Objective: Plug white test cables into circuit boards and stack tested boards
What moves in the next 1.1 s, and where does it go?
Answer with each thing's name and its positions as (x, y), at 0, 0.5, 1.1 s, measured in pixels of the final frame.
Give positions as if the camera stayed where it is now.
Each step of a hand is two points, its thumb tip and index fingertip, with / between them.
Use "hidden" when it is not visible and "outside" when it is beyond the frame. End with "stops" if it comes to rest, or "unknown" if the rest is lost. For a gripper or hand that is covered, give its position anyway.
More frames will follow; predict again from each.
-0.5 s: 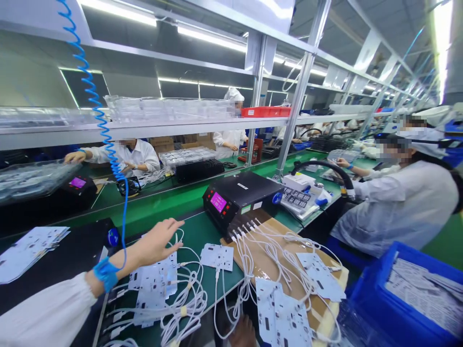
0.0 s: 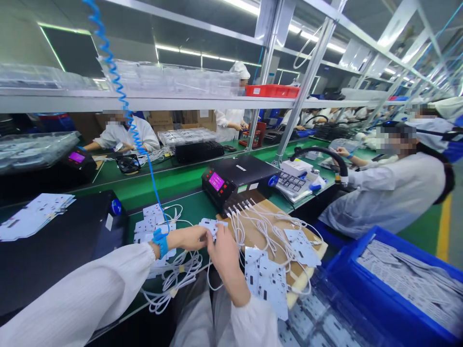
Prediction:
left hand: (206, 242)/(208, 241) (206, 242)/(202, 238) (207, 217)/(203, 220)

